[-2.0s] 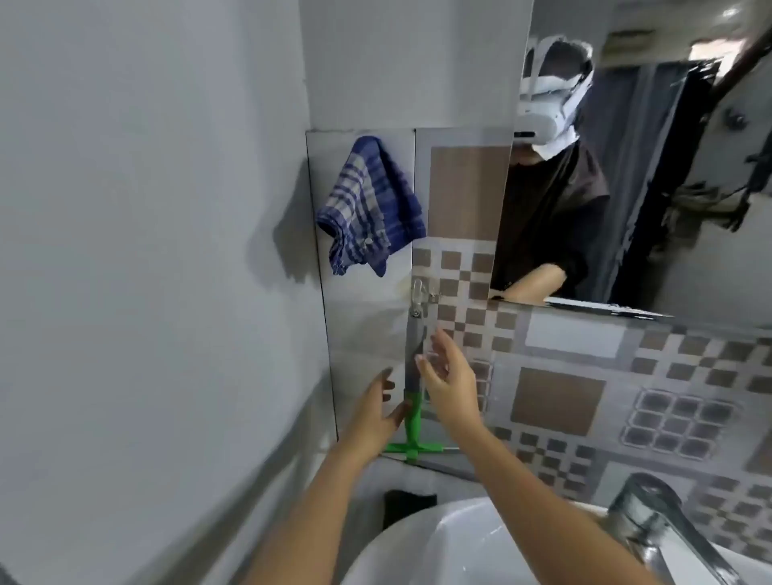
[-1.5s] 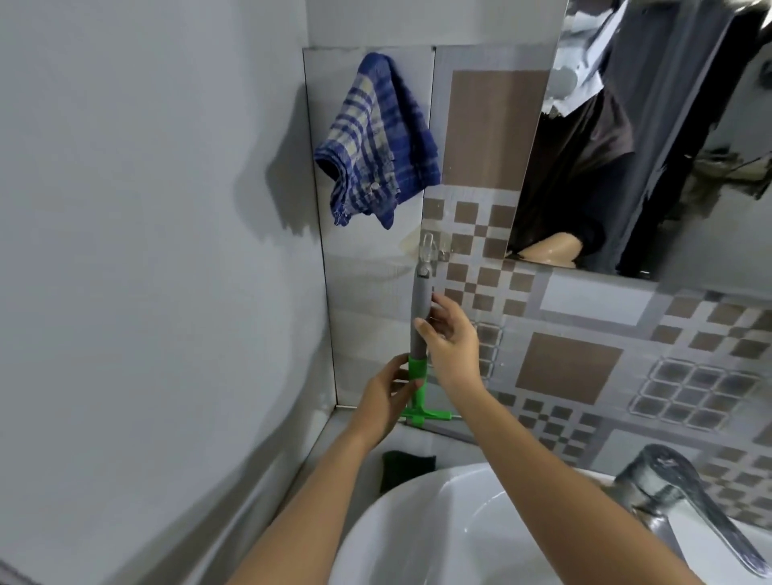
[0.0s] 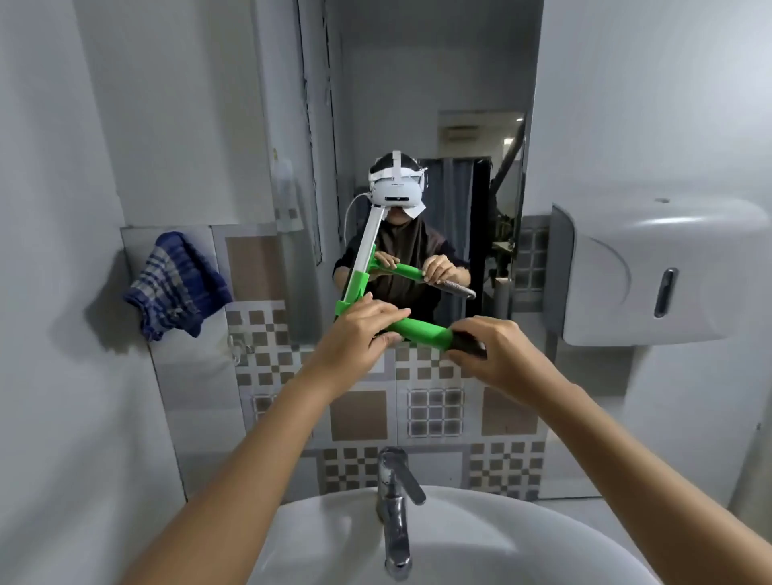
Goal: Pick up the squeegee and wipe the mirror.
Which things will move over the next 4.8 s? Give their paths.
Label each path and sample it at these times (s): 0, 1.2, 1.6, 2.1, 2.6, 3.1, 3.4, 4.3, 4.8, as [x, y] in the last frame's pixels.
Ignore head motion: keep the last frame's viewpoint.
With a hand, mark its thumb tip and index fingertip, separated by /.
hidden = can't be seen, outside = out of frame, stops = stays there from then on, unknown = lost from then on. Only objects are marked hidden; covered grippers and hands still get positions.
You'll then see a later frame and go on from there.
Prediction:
green and grey squeegee: [410, 329] [312, 1] [320, 1] outside [491, 24] [450, 66] [410, 60] [388, 65] [470, 112]
left hand: [395, 333]/[404, 302] [326, 215]/[288, 181] [327, 218]/[287, 179] [326, 217]/[288, 181] [329, 218]/[290, 184] [328, 218]/[290, 183] [329, 222]/[289, 182] [339, 234]/[294, 194] [341, 231]/[293, 191]
right hand: [447, 355]/[446, 335] [345, 8]/outside [352, 5]/outside [467, 4]/outside [518, 54]/[511, 15] [446, 105]/[455, 90] [401, 90]/[421, 77] [418, 94]/[420, 48] [476, 157]/[485, 123]

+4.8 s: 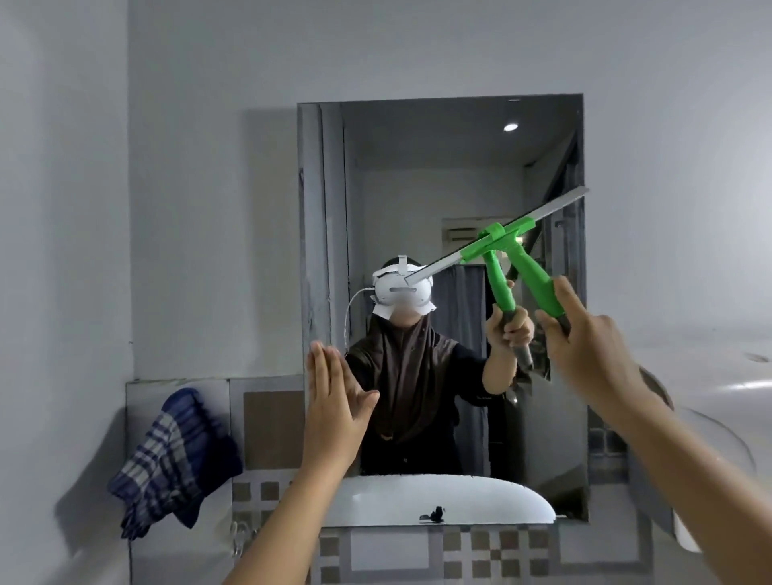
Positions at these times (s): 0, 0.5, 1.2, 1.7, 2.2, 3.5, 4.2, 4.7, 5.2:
green and grey squeegee: [532, 273] [461, 301] [398, 322] [449, 309] [516, 314] [434, 427] [445, 446] [514, 494] [442, 536]
left hand: [380, 388]/[327, 343] [375, 394]/[326, 348] [385, 428]/[334, 387] [364, 414]/[335, 381] [358, 290]/[332, 259] [354, 287]/[331, 240] [359, 310]/[334, 268] [364, 325]/[339, 290] [366, 342]/[341, 301]
right hand: [540, 316]/[547, 280] [439, 327]/[463, 313] [412, 361]/[419, 319] [475, 328]/[466, 289] [551, 354]/[543, 310] [405, 465]/[439, 439] [463, 517]/[467, 451] [512, 561]/[530, 509] outside/[454, 550]

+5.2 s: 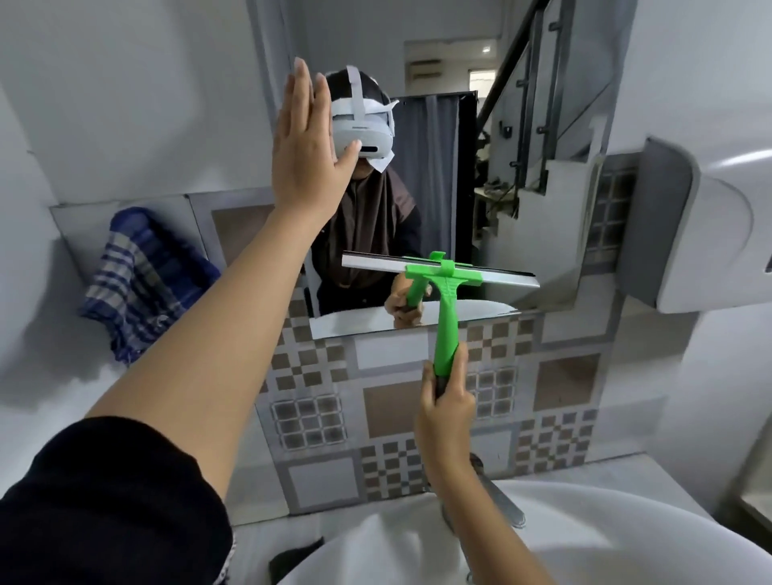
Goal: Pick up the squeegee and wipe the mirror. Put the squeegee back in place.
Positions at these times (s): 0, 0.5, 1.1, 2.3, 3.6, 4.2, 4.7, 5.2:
green and grey squeegee: [448, 328] [407, 356] [474, 352] [555, 416] [228, 458] [229, 492] [250, 493] [255, 478]
left hand: [354, 134]/[315, 72] [352, 169]/[320, 109] [377, 223]/[339, 173] [506, 420]/[526, 357] [247, 491]/[227, 442] [241, 523]/[229, 487] [268, 521]/[248, 488] [268, 507]/[257, 473]
right hand: [427, 369]/[459, 337] [403, 403]/[426, 362] [487, 389]/[494, 344] [578, 465]/[578, 406] [235, 412]/[269, 351] [232, 467]/[255, 413] [246, 471]/[261, 421] [255, 463]/[267, 417]

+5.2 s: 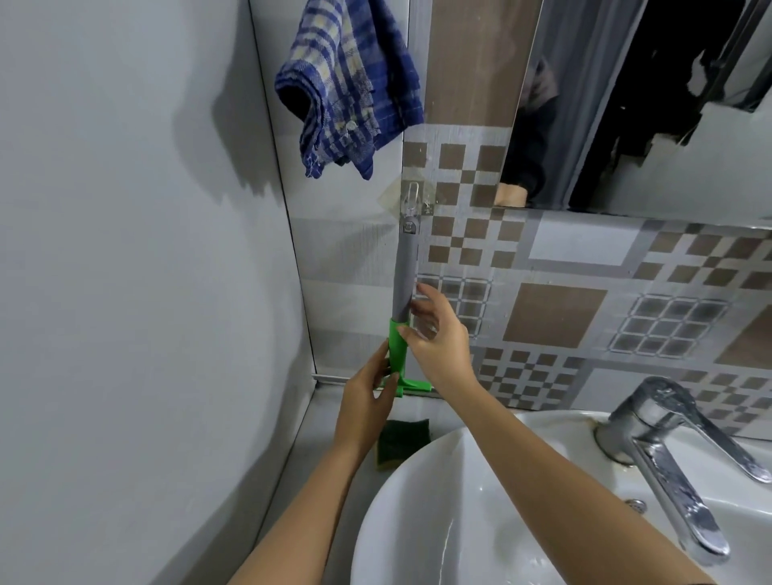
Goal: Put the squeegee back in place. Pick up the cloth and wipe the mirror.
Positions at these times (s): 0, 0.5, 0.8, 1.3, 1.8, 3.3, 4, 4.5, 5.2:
blue plaid cloth: [350, 82] [350, 82] [328, 57] [347, 64] [514, 34] outside outside hidden hidden
left hand: [398, 374]/[390, 340] [253, 7]/outside outside outside outside outside outside outside outside
right hand: [398, 328]/[415, 286] [409, 66]/[414, 30] outside outside outside outside outside unknown

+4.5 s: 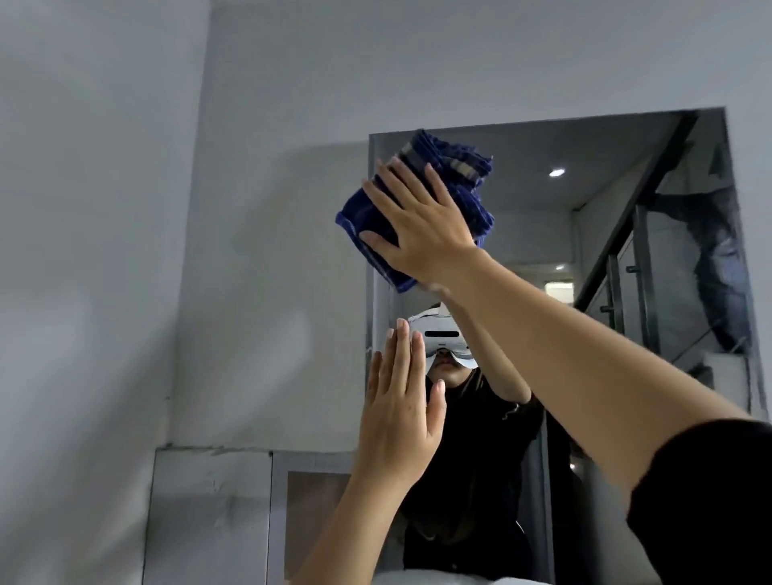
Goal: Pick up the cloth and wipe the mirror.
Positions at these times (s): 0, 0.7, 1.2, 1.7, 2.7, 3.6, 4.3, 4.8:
blue plaid cloth: [417, 207] [587, 235] [516, 259] [587, 354] [606, 442] [507, 448] [696, 487] [441, 545]
left hand: [436, 381]/[412, 331] [437, 390]/[414, 337] [450, 442]/[418, 384] [452, 449]/[420, 394] [451, 536]/[410, 469] [389, 355]/[373, 311] [428, 360]/[394, 316] [434, 385]/[403, 328]
right hand: [364, 230]/[369, 178] [534, 200]/[592, 168] [462, 294]/[453, 244] [525, 317]/[583, 288] [551, 400]/[613, 373] [452, 477]/[447, 411] [630, 479]/[658, 420] outside/[391, 521]

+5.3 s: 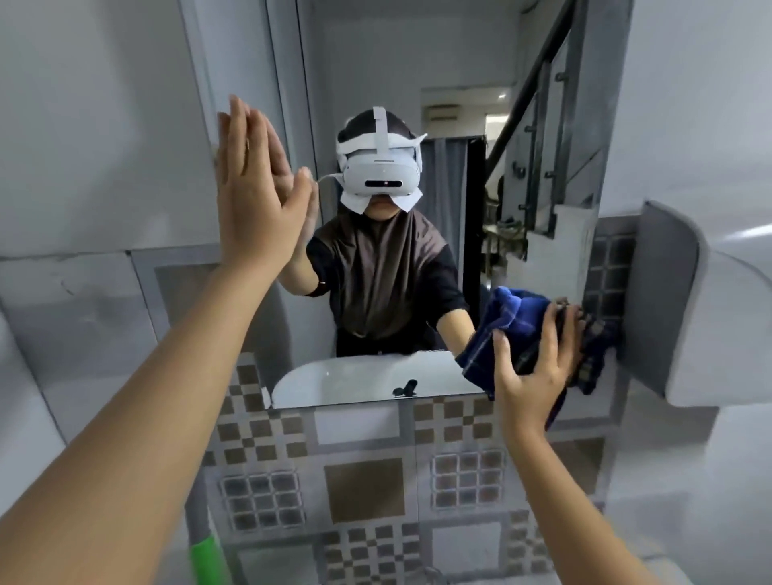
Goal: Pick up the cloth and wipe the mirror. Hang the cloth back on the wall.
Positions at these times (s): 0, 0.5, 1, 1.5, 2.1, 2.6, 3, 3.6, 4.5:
blue plaid cloth: [536, 347] [382, 391] [322, 399] [313, 387] outside outside [76, 464] [95, 343] [63, 353]
left hand: [298, 161]/[249, 105] [273, 301]/[269, 277] [263, 376]/[267, 364] [260, 360]/[267, 346] [139, 468]/[174, 438] outside outside/[4, 359] [30, 270]/[47, 260] [47, 320]/[54, 290]
right hand: [503, 329]/[553, 304] [337, 372]/[383, 347] [272, 384]/[315, 354] [279, 401]/[318, 361] [213, 495]/[189, 458] outside [81, 352]/[82, 353] [103, 262]/[103, 272] [68, 309]/[77, 280]

